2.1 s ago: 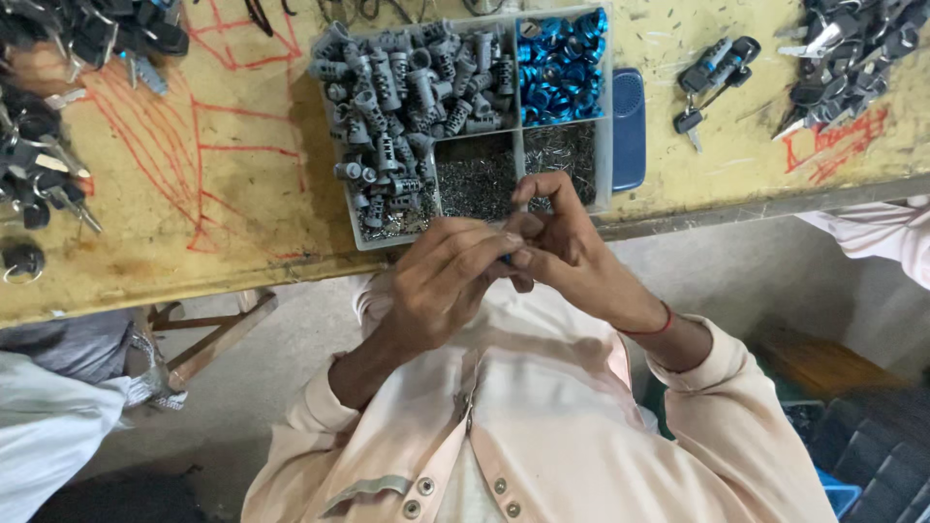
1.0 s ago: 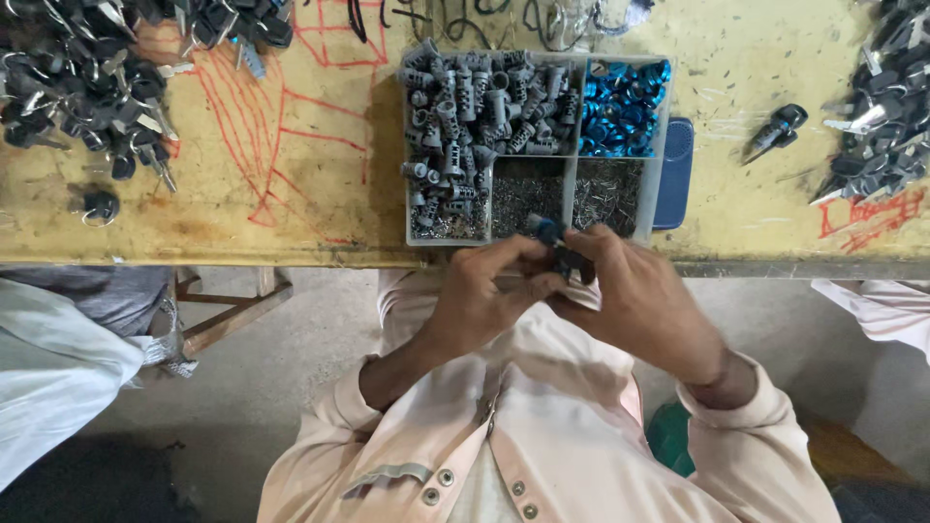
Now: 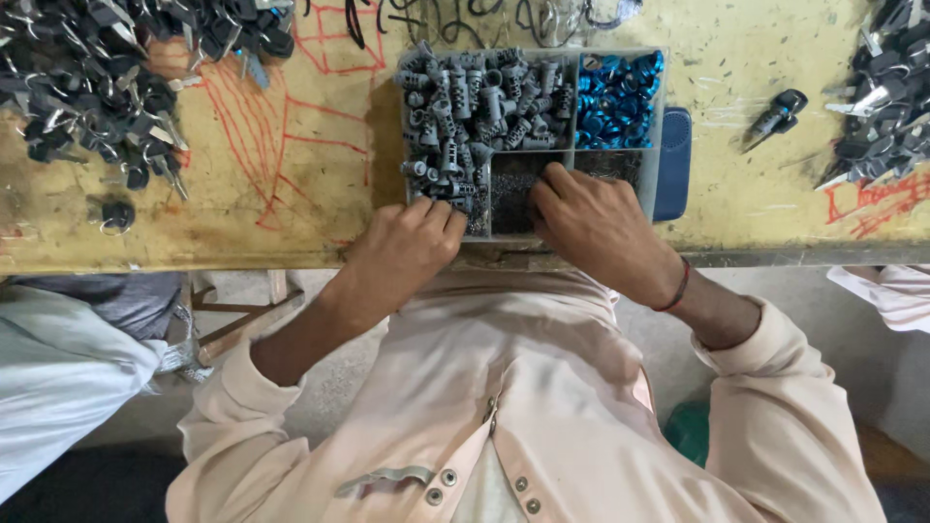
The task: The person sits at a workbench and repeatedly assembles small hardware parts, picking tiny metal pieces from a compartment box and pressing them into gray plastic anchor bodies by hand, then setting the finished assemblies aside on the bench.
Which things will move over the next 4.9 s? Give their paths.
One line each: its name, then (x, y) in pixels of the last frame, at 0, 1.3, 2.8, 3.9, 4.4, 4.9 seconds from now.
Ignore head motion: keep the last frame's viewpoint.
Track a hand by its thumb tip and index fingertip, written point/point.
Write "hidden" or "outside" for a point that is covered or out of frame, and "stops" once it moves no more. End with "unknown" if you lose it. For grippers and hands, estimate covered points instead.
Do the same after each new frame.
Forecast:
small metal shutter disc: hidden (498, 236) (541, 224) (536, 224) (533, 238) (549, 240)
left hand: (435, 239)/(441, 233) (492, 245)/(492, 227) (530, 229)/(538, 210) (531, 231)/(532, 219) (528, 241)/(528, 234) (543, 246)/(541, 238)
right hand: (536, 215)/(552, 205) (565, 205)/(568, 203) (551, 223)/(538, 230) (545, 223)/(550, 196) (612, 207)/(625, 197) (637, 193)/(641, 184)

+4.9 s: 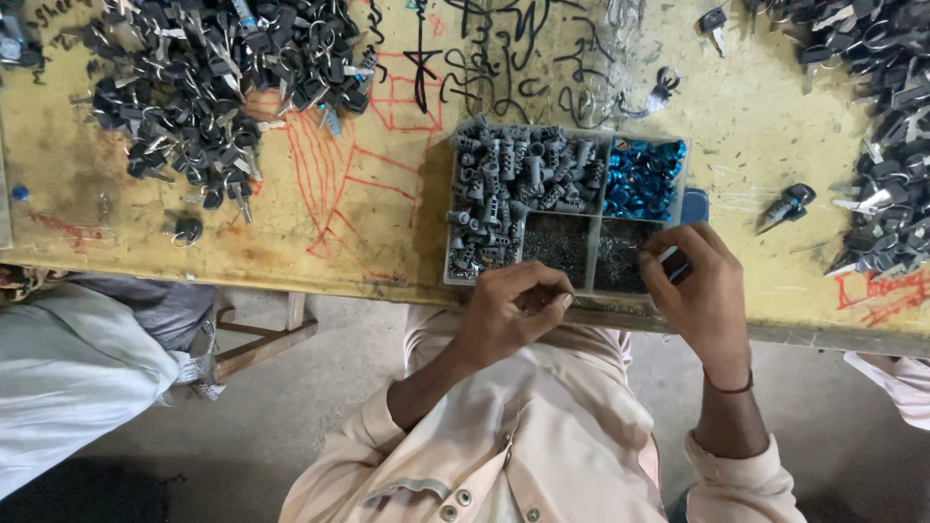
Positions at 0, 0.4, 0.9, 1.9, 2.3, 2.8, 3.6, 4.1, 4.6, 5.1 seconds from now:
small metal shutter disc: (571, 295) (568, 281) (579, 290) (578, 278) (576, 283) (580, 285) (575, 258) (558, 264) (502, 292) (514, 301)
left hand: (564, 300)/(564, 293) (559, 285)/(565, 278) (569, 295)/(571, 286) (572, 281)/(582, 274) (567, 284)/(579, 278) (570, 287)/(580, 284) (562, 264)/(572, 259) (549, 267)/(560, 266) (497, 292)/(505, 292) (507, 303)/(511, 302)
right hand: (655, 261)/(660, 253) (575, 293)/(583, 286) (593, 299)/(581, 300) (587, 287)/(586, 271) (585, 293)/(584, 276) (589, 291)/(597, 272) (595, 263)/(601, 266) (635, 260)/(642, 259) (565, 273)/(570, 258) (571, 270)/(585, 247)

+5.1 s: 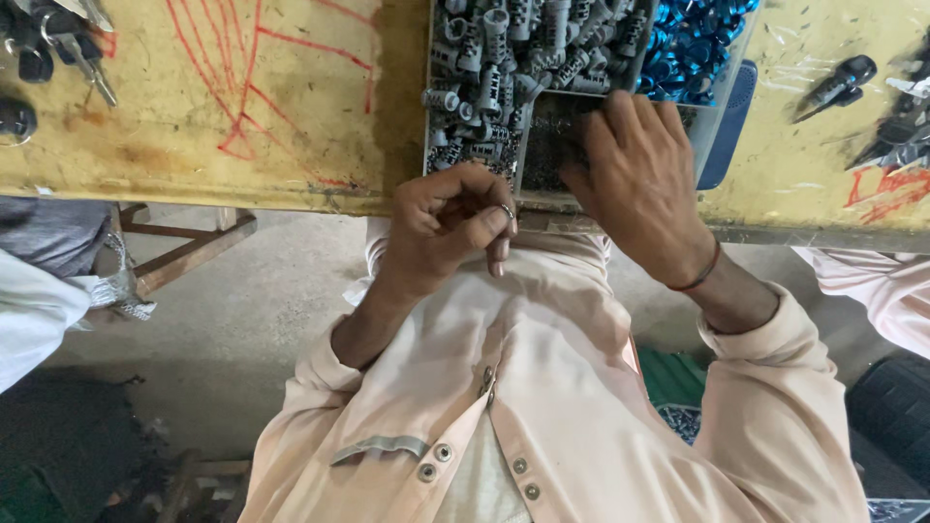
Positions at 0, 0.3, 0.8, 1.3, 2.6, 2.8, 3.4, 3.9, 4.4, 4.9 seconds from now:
small metal shutter disc: (507, 211) (506, 211) (511, 209) (521, 212) (527, 214) (525, 213) (526, 216) (534, 209) (544, 216) (545, 214)
left hand: (499, 213)/(503, 212) (499, 212)/(503, 213) (503, 212)/(507, 210) (511, 218)/(515, 210) (518, 219)/(523, 214) (518, 218)/(521, 217) (519, 220)/(524, 213) (527, 211)/(531, 208) (534, 214)/(541, 214) (536, 217)/(540, 214)
right hand: (569, 166)/(590, 138) (613, 145)/(620, 130) (569, 170)/(579, 147) (622, 157)/(633, 139) (603, 157)/(606, 136) (602, 164)/(636, 142) (546, 168)/(588, 122) (671, 170)/(682, 147) (635, 108)/(638, 88) (611, 65)/(636, 45)

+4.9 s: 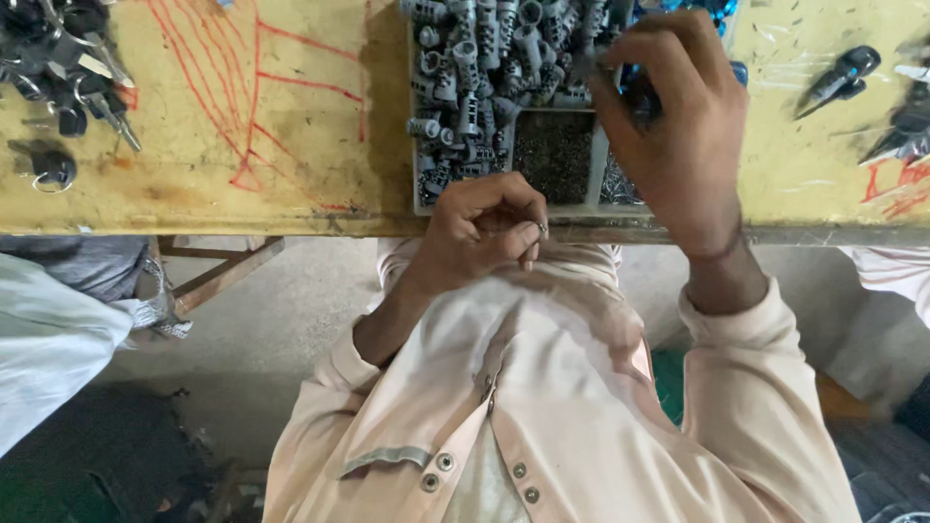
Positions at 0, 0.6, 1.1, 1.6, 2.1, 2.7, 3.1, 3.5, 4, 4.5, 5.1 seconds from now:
black key bunch with lock cylinder: (840, 80) (840, 80) (840, 80) (840, 80) (840, 80) (840, 80) (840, 80) (831, 80) (752, 107) (775, 122) (558, 212)
gray lock cylinder body: (593, 67) (558, 220) (576, 228) (576, 233) (576, 221) (573, 225) (553, 242) (540, 235) (552, 233) (551, 236) hidden
shiny blue cap: hidden hidden hidden (678, 31) (590, 222) (582, 222) (563, 241) (551, 238) (563, 234) (561, 237) hidden
small metal shutter disc: (541, 227) (553, 228) (581, 231) (583, 235) hidden hidden hidden hidden hidden hidden hidden
left hand: (532, 229)/(536, 226) (550, 232)/(539, 233) (574, 240)/(571, 213) (571, 245)/(572, 230) (540, 246)/(573, 223) (549, 257)/(554, 249) (550, 249)/(566, 212) (554, 247)/(560, 219) (557, 241)/(568, 215) (558, 247)/(568, 218) (547, 238)/(557, 203)
right hand: (593, 80)/(613, 60) (585, 226)/(568, 208) (568, 246)/(574, 202) (691, 47)/(709, 35) (607, 241)/(589, 213) (594, 232)/(583, 209) (568, 252)/(587, 201) (822, 124)/(835, 101) (870, 93)/(868, 81) (774, 139)/(802, 128) (547, 284)/(592, 222)

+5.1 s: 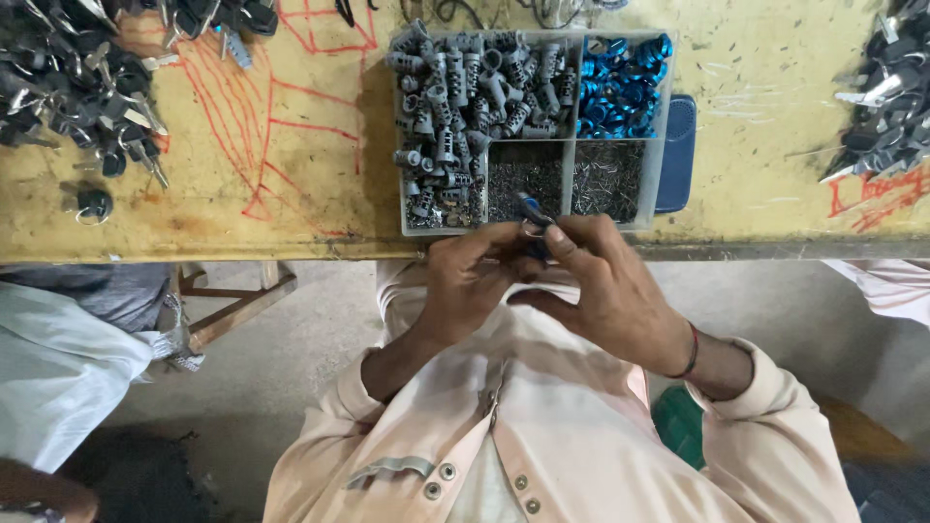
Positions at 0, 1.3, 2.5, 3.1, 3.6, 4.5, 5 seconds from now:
small metal shutter disc: hidden hidden hidden (543, 200) (532, 212) (536, 236) (539, 223)
left hand: (529, 257)/(535, 224) (438, 219)/(437, 217) (457, 233)/(454, 219) (528, 208)/(535, 186) (525, 212)/(520, 196) (533, 238)/(532, 228) (529, 228)/(535, 221)
right hand: (531, 301)/(564, 238) (533, 181)/(540, 169) (533, 180)/(539, 167) (559, 195)/(545, 207) (549, 209)/(568, 193) (611, 199)/(610, 189) (630, 189)/(638, 185)

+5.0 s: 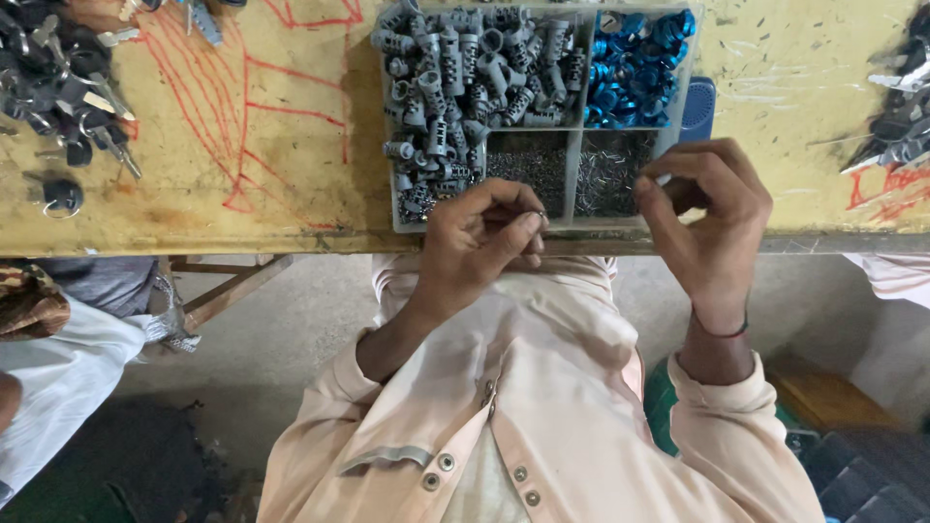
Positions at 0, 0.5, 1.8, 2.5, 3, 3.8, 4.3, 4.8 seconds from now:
small metal shutter disc: (541, 215) (559, 233) (538, 273) (529, 239) (521, 234) (524, 234) (526, 243) (544, 281)
left hand: (530, 221)/(537, 212) (546, 236)/(554, 228) (530, 276)/(537, 263) (525, 244)/(528, 236) (514, 237)/(519, 228) (517, 237)/(522, 227) (515, 245)/(522, 237) (536, 287)/(541, 276)
right hand: (639, 179)/(648, 176) (568, 244)/(581, 232) (551, 282)/(549, 271) (630, 209)/(599, 177) (650, 178)/(640, 150) (630, 208)/(596, 169) (665, 196)/(654, 154) (662, 189)/(641, 174)

